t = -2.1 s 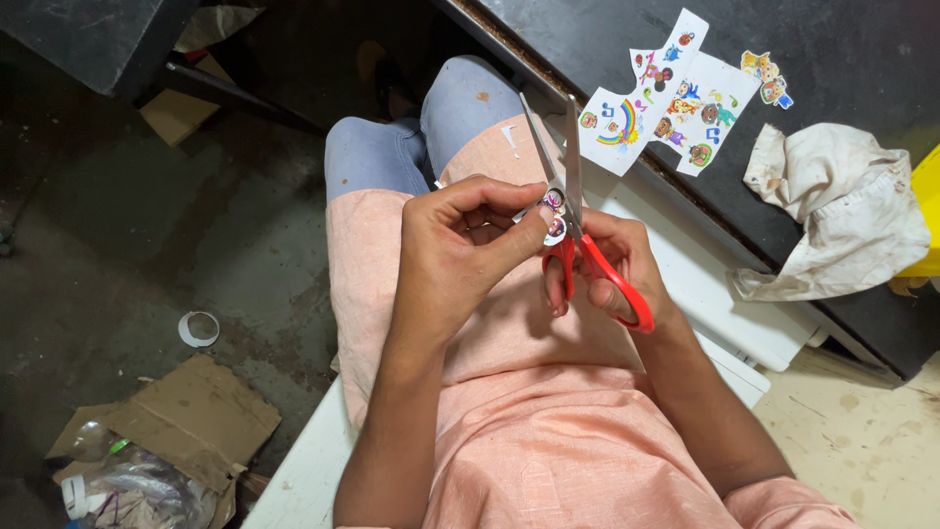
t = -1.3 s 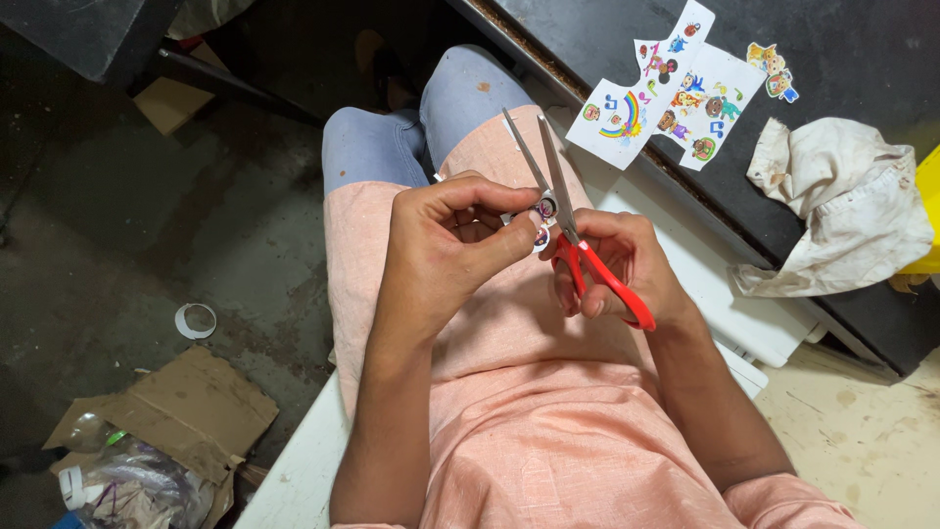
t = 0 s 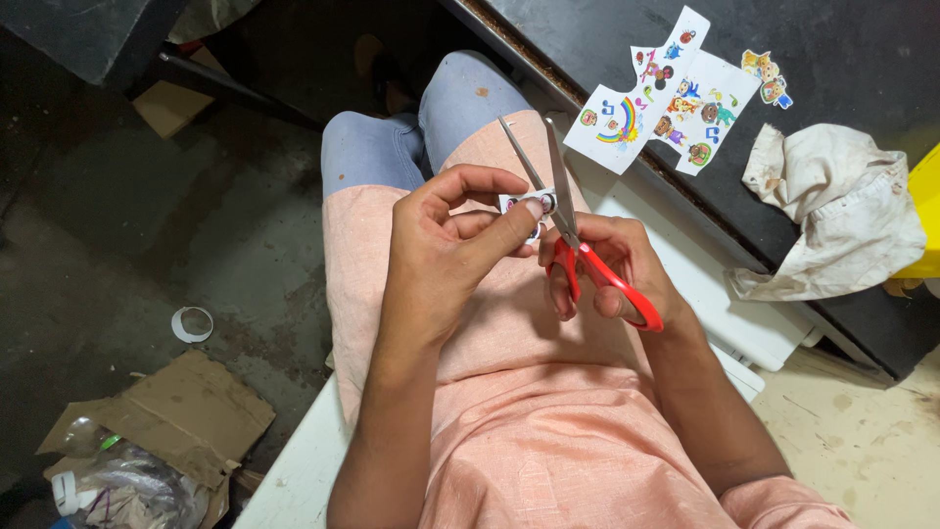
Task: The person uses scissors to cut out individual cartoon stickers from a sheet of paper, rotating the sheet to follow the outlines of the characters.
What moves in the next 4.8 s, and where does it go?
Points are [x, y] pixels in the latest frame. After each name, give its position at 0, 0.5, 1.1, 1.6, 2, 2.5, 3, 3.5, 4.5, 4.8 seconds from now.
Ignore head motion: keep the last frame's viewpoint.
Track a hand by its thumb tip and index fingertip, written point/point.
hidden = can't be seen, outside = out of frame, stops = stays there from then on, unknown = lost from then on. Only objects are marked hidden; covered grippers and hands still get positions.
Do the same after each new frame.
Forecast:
small cartoon sticker of a girl on a bicycle: [530, 207] [525, 209] [516, 198] [502, 188] [509, 180] [513, 181] [516, 182] [512, 183] [528, 165] [536, 167]
left hand: [532, 211]/[523, 189] [531, 213]/[523, 187] [524, 208]/[512, 164] [518, 196]/[505, 150] [521, 189]/[504, 152] [528, 194]/[512, 148] [531, 204]/[523, 150] [522, 202]/[515, 145] [525, 185]/[498, 124] [530, 183]/[518, 152]
right hand: [615, 308]/[542, 252] [611, 303]/[543, 248] [586, 310]/[550, 254] [590, 303]/[548, 257] [579, 298]/[541, 251] [578, 299]/[542, 248] [581, 304]/[542, 252] [575, 298]/[541, 252] [578, 295]/[541, 247] [584, 292]/[542, 247]

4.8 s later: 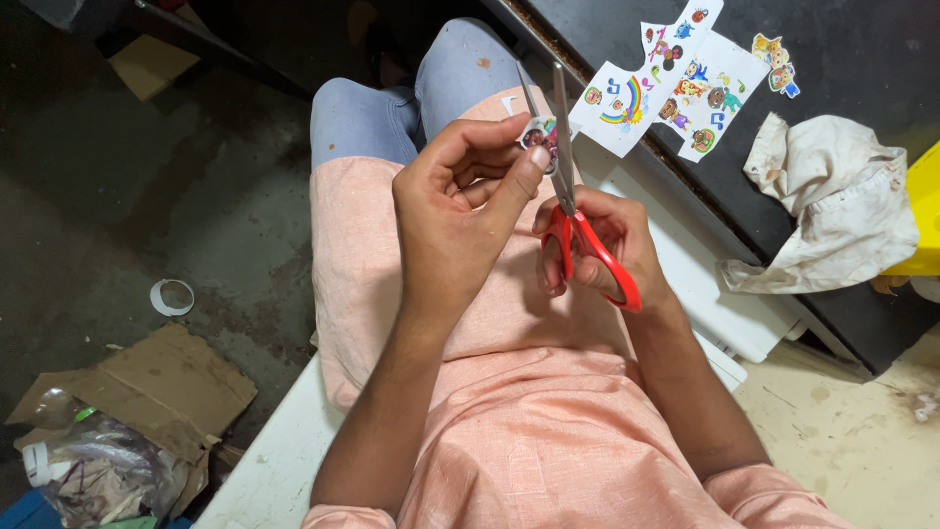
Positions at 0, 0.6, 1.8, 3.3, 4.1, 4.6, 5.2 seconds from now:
small cartoon sticker of a girl on a bicycle: [545, 143] [537, 147] [534, 147] [533, 154] [533, 161] [534, 163] [537, 170]
left hand: [538, 159]/[527, 125] [531, 159]/[521, 136] [532, 159]/[515, 130] [535, 167]/[511, 149] [530, 172]/[525, 140] [531, 176]/[532, 138] [536, 176]/[535, 149]
right hand: [588, 276]/[542, 229] [590, 279]/[540, 224] [602, 266]/[542, 200] [583, 266]/[540, 190] [591, 278]/[544, 207] stops

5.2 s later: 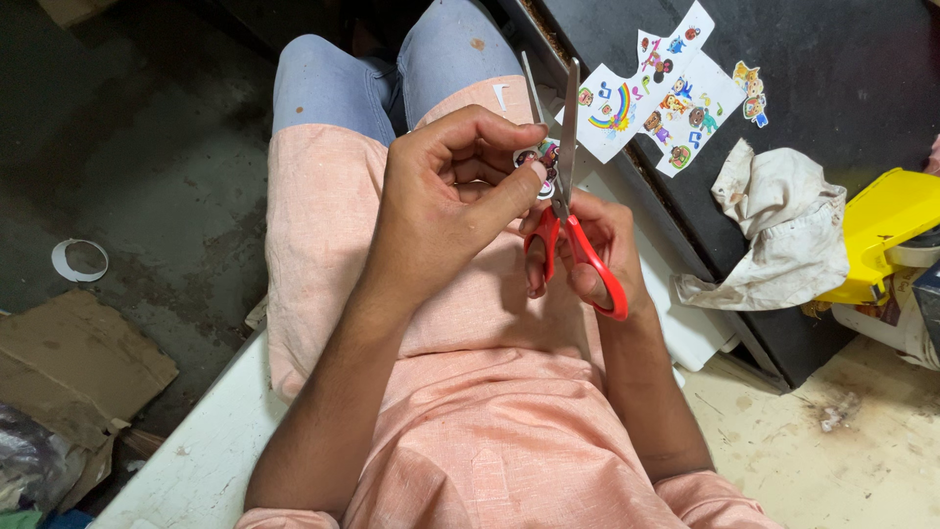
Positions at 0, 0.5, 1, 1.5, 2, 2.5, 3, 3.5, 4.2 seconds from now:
left hand: [539, 170]/[541, 142] [537, 172]/[532, 160] [546, 178]/[527, 171] [544, 176]/[525, 175] [540, 171]/[529, 159] [540, 176]/[527, 161] [537, 178]/[531, 166] [537, 178]/[529, 163] [518, 160]/[523, 133]
right hand: [588, 278]/[530, 208] [608, 279]/[533, 201] [605, 279]/[530, 194] [587, 275]/[529, 204] [579, 273]/[533, 211] [581, 273]/[533, 202] [582, 276]/[532, 200] [570, 281]/[530, 202] [560, 280]/[533, 217]

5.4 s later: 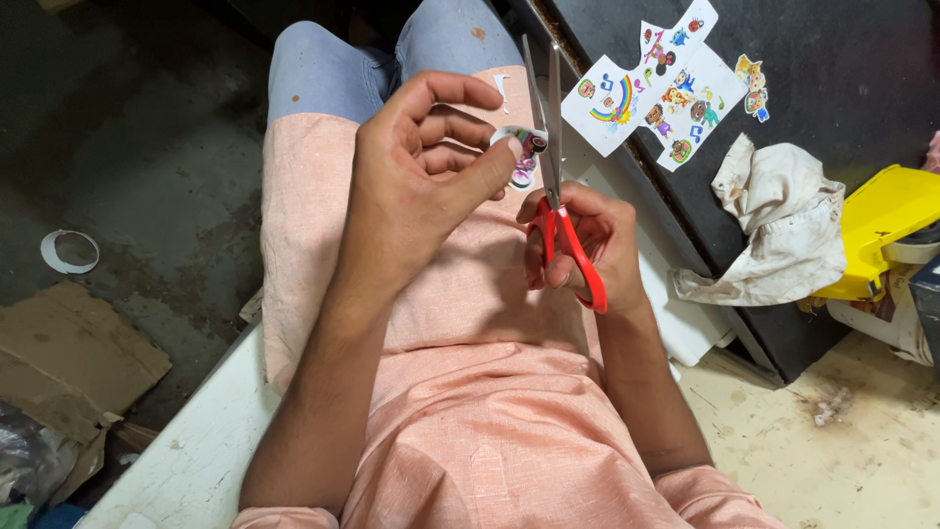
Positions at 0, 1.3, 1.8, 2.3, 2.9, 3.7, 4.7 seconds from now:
left hand: [514, 150]/[498, 104] [518, 142]/[520, 109] [521, 149]/[524, 116] [519, 153]/[520, 120] [528, 158]/[526, 136] [512, 140]/[514, 111] [523, 154]/[523, 122]

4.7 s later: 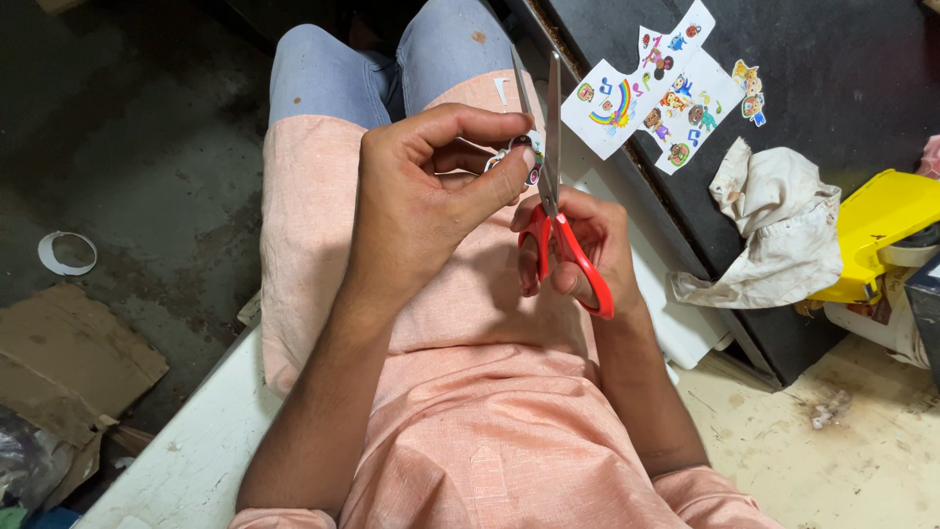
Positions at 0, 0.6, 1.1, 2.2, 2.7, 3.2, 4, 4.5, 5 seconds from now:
left hand: [523, 157]/[523, 126] [524, 160]/[529, 127] [529, 156]/[525, 139] [521, 161]/[522, 130] [519, 163]/[520, 132] [517, 160]/[522, 127] [523, 171]/[526, 143] [526, 168]/[519, 153] [523, 166]/[520, 138]
right hand: [570, 284]/[522, 221] [567, 284]/[521, 223] [566, 274]/[519, 198] [569, 281]/[520, 222] [563, 286]/[519, 224] [560, 287]/[518, 228] [570, 282]/[517, 220] [566, 275]/[518, 203] [558, 278]/[520, 219]

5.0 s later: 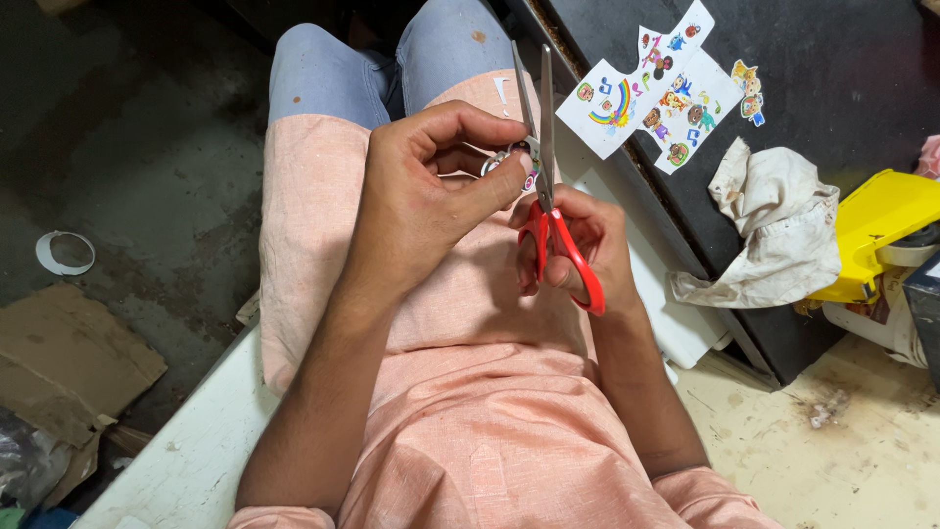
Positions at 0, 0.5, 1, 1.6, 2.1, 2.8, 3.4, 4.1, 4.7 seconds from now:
red-handled scissors: [546, 201] [551, 197] [551, 197] [547, 203] [553, 196] [560, 190] [568, 189] [561, 204] [557, 204]
small cartoon sticker of a girl on a bicycle: [515, 160] [518, 159] [517, 159] [515, 162] [529, 143] [531, 135] [541, 145] [527, 146] [524, 140]
left hand: [524, 164]/[521, 136] [529, 161]/[533, 131] [530, 166]/[534, 136] [524, 165]/[531, 133] [532, 151]/[528, 128] [536, 148]/[533, 102] [545, 162]/[548, 121] [526, 158]/[515, 105] [522, 151]/[493, 109]
right hand: [559, 276]/[520, 218] [571, 274]/[523, 207] [572, 270]/[522, 211] [563, 280]/[519, 219] [560, 274]/[523, 213] [567, 261]/[529, 197] [587, 261]/[530, 189] [582, 279]/[536, 219] [574, 281]/[531, 222]

